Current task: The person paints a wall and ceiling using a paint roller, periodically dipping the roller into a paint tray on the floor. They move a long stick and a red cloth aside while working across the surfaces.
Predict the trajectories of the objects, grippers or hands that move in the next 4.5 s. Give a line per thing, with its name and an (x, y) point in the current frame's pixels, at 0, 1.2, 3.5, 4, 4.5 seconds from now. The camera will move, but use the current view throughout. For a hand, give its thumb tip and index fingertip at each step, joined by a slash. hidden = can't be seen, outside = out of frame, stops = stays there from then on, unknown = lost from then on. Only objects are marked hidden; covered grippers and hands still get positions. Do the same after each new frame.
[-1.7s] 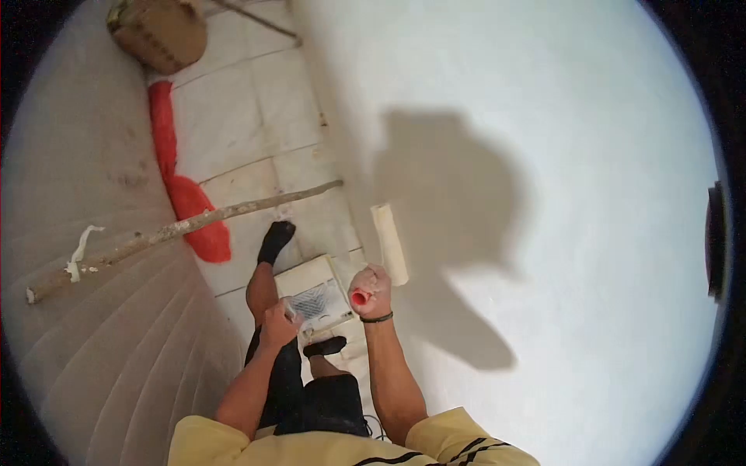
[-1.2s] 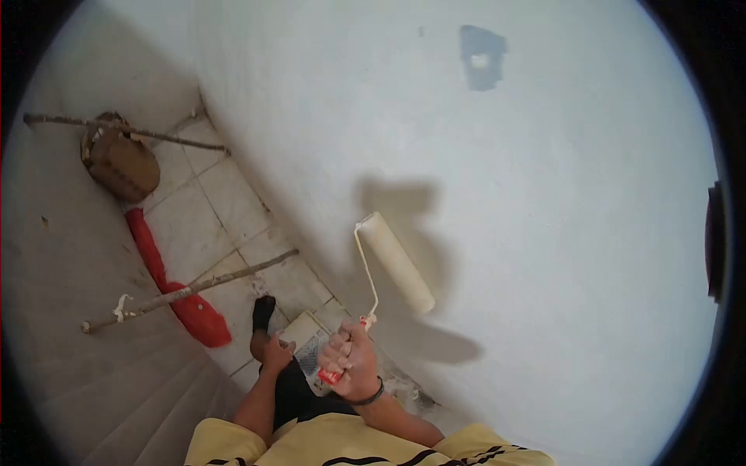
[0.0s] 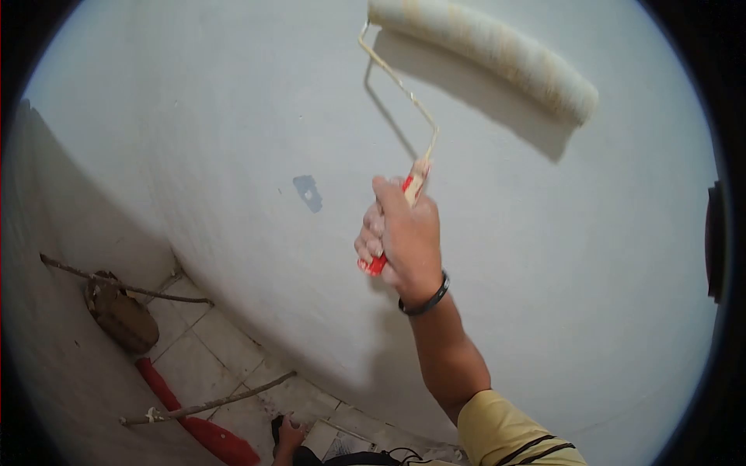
paint roller with red handle: (484, 52) hidden hidden hidden (243, 132)

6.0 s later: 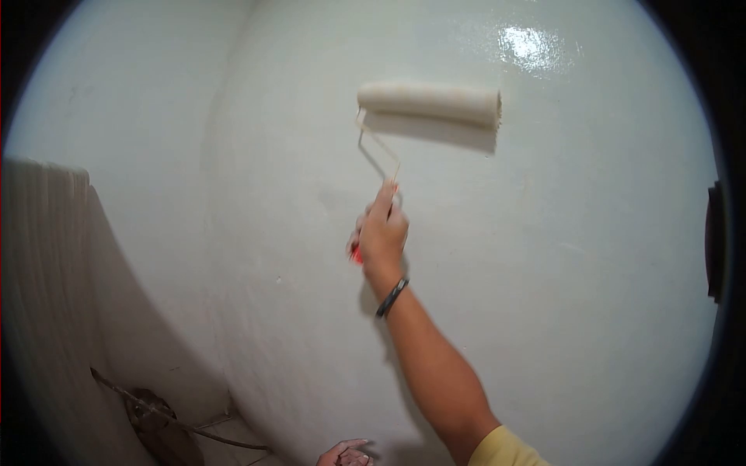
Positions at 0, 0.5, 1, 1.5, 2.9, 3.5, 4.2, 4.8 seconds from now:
paint roller with red handle: (429, 104) (397, 238) (390, 67) (383, 54) outside outside outside outside
left hand: (364, 458)/(362, 445) (341, 454)/(340, 442) (346, 447)/(340, 432) (333, 448)/(329, 433) outside outside stops
right hand: (390, 185)/(373, 218) (355, 321)/(343, 334) (378, 130)/(366, 159) (353, 104)/(335, 130) outside outside outside outside

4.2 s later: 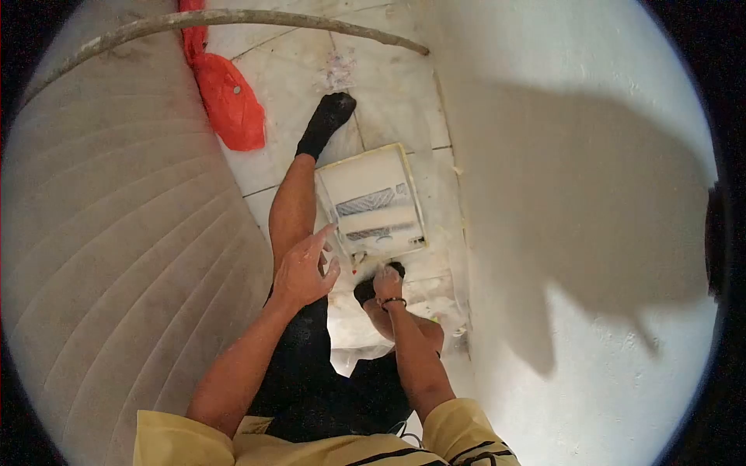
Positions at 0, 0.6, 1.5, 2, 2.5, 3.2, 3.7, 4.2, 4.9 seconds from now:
paint roller with red handle: (377, 220) (387, 241) (376, 217) (380, 228) (364, 185) (366, 192) (379, 228) (376, 226) (387, 223)
left hand: (335, 262)/(333, 226) (331, 257)/(330, 220) (322, 249)/(319, 212) (321, 249)/(318, 211) (320, 250)/(318, 211) (324, 247)/(322, 211) (325, 247)/(323, 210) (321, 248)/(317, 208) (305, 238)/(299, 198)
right hand: (376, 265)/(379, 272) (383, 285)/(387, 287) (377, 261)/(381, 269) (375, 283)/(380, 283) (367, 245)/(369, 249) (366, 249)/(370, 251) (373, 271)/(377, 274) (363, 282)/(370, 277) (382, 295)/(394, 290)

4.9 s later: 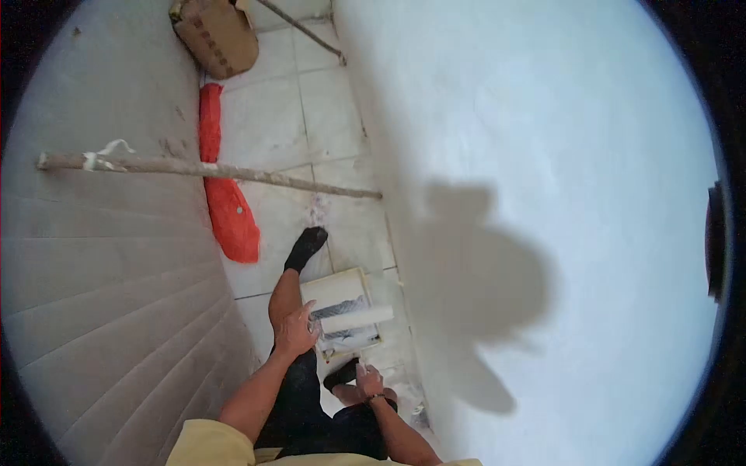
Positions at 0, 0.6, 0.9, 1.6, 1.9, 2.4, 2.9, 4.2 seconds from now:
paint roller with red handle: (357, 319) (388, 225) (375, 189) (381, 160) (391, 154) (420, 127) (461, 88) (412, 148)
left hand: (314, 322)/(312, 299) (335, 307)/(335, 294) (326, 286)/(326, 272) (312, 250)/(312, 235) (314, 251)/(314, 235) (349, 165)/(359, 181) (379, 102)/(401, 127) (320, 152)/(323, 165)
right hand: (356, 365)/(363, 363) (384, 306)/(392, 312) (378, 234)/(377, 248) (377, 176)/(376, 178) (381, 173)/(379, 177) (395, 157)/(388, 163) (407, 132)/(388, 142) (391, 171)/(389, 177)

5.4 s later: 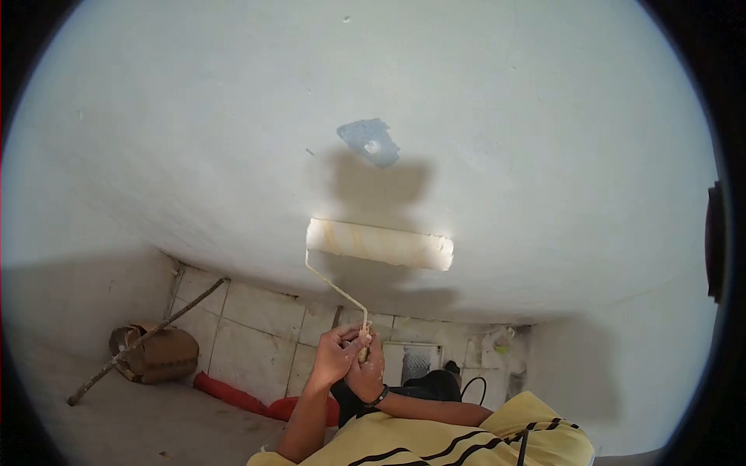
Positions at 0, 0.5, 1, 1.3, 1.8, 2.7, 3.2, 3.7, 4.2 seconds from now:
paint roller with red handle: (379, 243) (389, 194) (362, 256) (368, 240) (403, 117) hidden (274, 133) (293, 238) (294, 275)
left hand: (366, 337)/(367, 327) (359, 309)/(360, 291) (344, 322)/(345, 321) (345, 311)/(346, 308) (372, 253)/(372, 245) outside/(275, 44) (248, 243)/(249, 239) (277, 308)/(278, 307) (286, 320)/(287, 329)
right hand: (354, 342)/(358, 331) (340, 307)/(340, 308) (330, 320)/(332, 331) (330, 309)/(330, 316) (347, 250)/(352, 265) (224, 54)/(211, 106) (236, 247)/(236, 248) (269, 316)/(268, 322) (279, 325)/(281, 332)

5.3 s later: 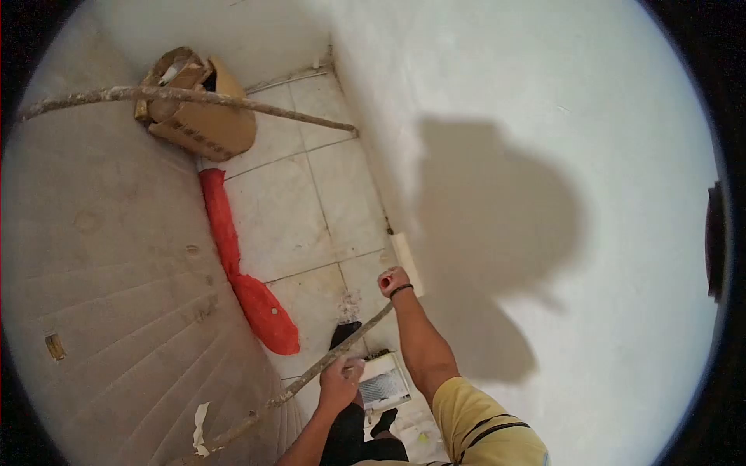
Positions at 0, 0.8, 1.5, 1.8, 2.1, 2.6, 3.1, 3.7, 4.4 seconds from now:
paint roller with red handle: (408, 264) (534, 320) hidden hidden hidden hidden (608, 217) hidden (316, 38)
left hand: (359, 365)/(355, 354) (326, 398)/(330, 359) outside/(618, 356) unknown
right hand: (390, 267)/(392, 271) (392, 333)/(373, 342) unknown

